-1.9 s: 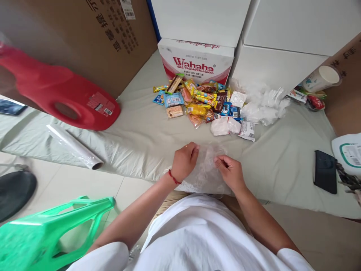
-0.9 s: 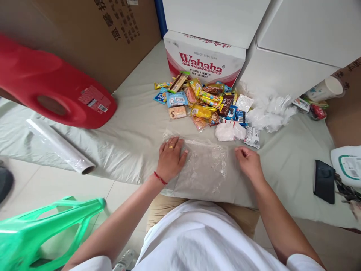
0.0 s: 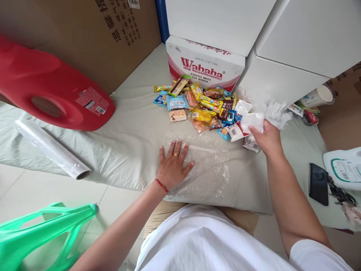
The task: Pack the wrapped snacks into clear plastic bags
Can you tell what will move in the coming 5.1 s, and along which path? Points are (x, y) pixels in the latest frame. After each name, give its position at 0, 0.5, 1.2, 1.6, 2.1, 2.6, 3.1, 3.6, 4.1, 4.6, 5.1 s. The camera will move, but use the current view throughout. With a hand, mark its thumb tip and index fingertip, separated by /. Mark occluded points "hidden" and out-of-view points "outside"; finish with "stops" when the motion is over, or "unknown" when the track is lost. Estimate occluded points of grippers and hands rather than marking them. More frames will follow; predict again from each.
clear plastic wrap sheet: (202, 169) (202, 169) (202, 172) (202, 171) (200, 168) (196, 167) (197, 163) (199, 164) (198, 168) (193, 162) (194, 163)
pink wrapped snack: (199, 126) (199, 126) (199, 126) (199, 126) (199, 126) (186, 126) (196, 123) (215, 132) (200, 158) (214, 149) (193, 156)
yellow wrapped snack cake: (202, 116) (202, 116) (202, 116) (202, 116) (205, 109) (216, 117) stops
white translucent packet: (252, 123) (250, 116) (236, 127) stops
left hand: (192, 162)/(187, 145) (192, 162)/(189, 146) (190, 163)/(186, 146) (188, 160)/(184, 145) (183, 157)/(178, 143) (179, 159)/(174, 144) (186, 159)/(182, 146) (185, 160)/(184, 146) (185, 158)/(183, 146) (176, 157)/(176, 145) (173, 156)/(174, 143)
right hand: (249, 126)/(251, 122) (242, 115)/(243, 112) (209, 137)/(213, 138) (223, 125)/(222, 127) (210, 115)/(214, 105) (181, 132)/(180, 133) (194, 127)/(201, 121) (213, 129)/(213, 130) (203, 160)/(199, 148) (215, 154)/(209, 146) (204, 141)/(200, 133)

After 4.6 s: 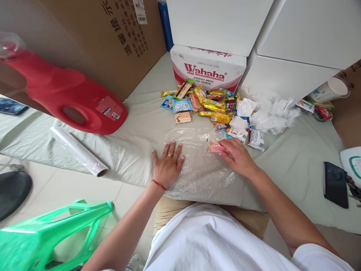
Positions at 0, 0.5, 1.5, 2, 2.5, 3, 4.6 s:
clear plastic wrap sheet: (199, 161) (200, 162) (196, 159) (197, 163) (195, 156) (194, 157) (190, 150)
pink wrapped snack: (218, 148) (198, 155) hidden hidden hidden hidden hidden
yellow wrapped snack cake: (221, 118) (221, 118) (201, 156) (199, 157) (198, 155) (200, 156) (193, 152)
left hand: (182, 157)/(182, 145) (180, 155)/(180, 143) (192, 165)/(202, 155) (172, 192)/(177, 190) (171, 153)/(170, 157) (163, 144)/(162, 143) unknown
right hand: (219, 153)/(213, 145) (208, 140)/(205, 133) (205, 165)/(200, 153) (223, 183)/(219, 184) (217, 149)/(219, 152) (223, 145)/(218, 138) (199, 160)/(188, 152)

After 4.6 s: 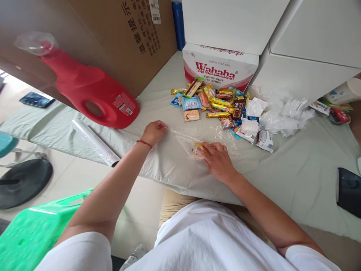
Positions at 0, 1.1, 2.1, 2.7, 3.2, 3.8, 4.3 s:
clear plastic wrap sheet: (197, 147) (204, 154) (211, 152) (220, 152) (208, 151) (198, 152) (192, 153)
yellow wrapped snack cake: (200, 149) (203, 151) (206, 152) (214, 152) (207, 150) (201, 151) (201, 152)
right hand: (207, 157)/(196, 149) (207, 158)/(196, 154) (240, 154)/(234, 156) (229, 145)/(230, 147) (213, 150)/(209, 148) (210, 152)/(203, 144) (209, 151)/(203, 144)

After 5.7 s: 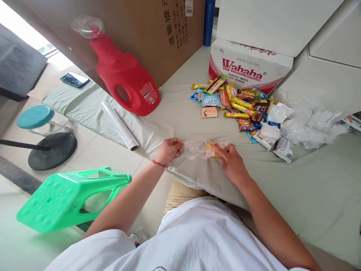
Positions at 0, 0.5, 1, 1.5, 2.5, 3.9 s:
clear plastic wrap sheet: (203, 150) (205, 148) (205, 148) (208, 148) (206, 148) (213, 139)
yellow wrapped snack cake: (212, 150) (212, 149) (211, 148) (212, 149) (214, 148) (212, 139)
left hand: (183, 142)/(182, 145) (195, 153)/(192, 148) (193, 144)/(192, 139) (191, 133)/(188, 137) (183, 134)/(184, 140) (214, 153)/(219, 147)

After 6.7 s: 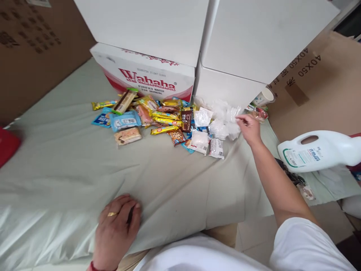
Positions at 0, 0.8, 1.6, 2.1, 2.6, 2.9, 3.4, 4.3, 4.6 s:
clear plastic wrap sheet: (234, 117) (175, 169) (179, 182) (177, 188) (175, 206) (178, 210) (182, 204) (172, 206) (180, 194)
left hand: (137, 206)/(137, 205) (179, 177)/(177, 177) (175, 187)/(172, 189) (159, 201)/(157, 201) (139, 194)/(135, 199) (173, 197)/(172, 208) (132, 207)/(129, 210) (161, 213)/(165, 213) (146, 218)/(144, 216)
right hand: (228, 122)/(229, 117) (186, 180)/(190, 178) (182, 187)/(184, 183) (200, 185)/(201, 175) (190, 188)/(191, 187) (188, 192)/(189, 189) (217, 180)/(218, 177) (170, 209)/(172, 207) (184, 201)/(187, 196)

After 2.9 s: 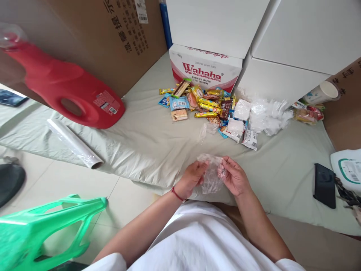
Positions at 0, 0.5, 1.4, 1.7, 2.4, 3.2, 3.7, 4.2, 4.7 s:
clear plastic wrap sheet: (211, 172) (214, 170) (209, 166) (215, 161) (204, 174) (205, 167) (213, 165) (219, 156) (222, 157)
left hand: (210, 161)/(206, 171) (181, 158)/(178, 161) (203, 165)/(202, 171) (193, 163)/(188, 167) (179, 157)/(173, 161) (191, 166)/(192, 167) (194, 170)/(195, 153) (193, 155)/(195, 148) (209, 164)/(196, 141)
right hand: (222, 160)/(221, 161) (248, 161)/(247, 162) (206, 168)/(207, 169) (219, 165)/(219, 165) (227, 173)/(228, 173) (216, 153)/(219, 156) (231, 146)/(235, 148) (236, 141)/(240, 141) (247, 147)/(249, 143)

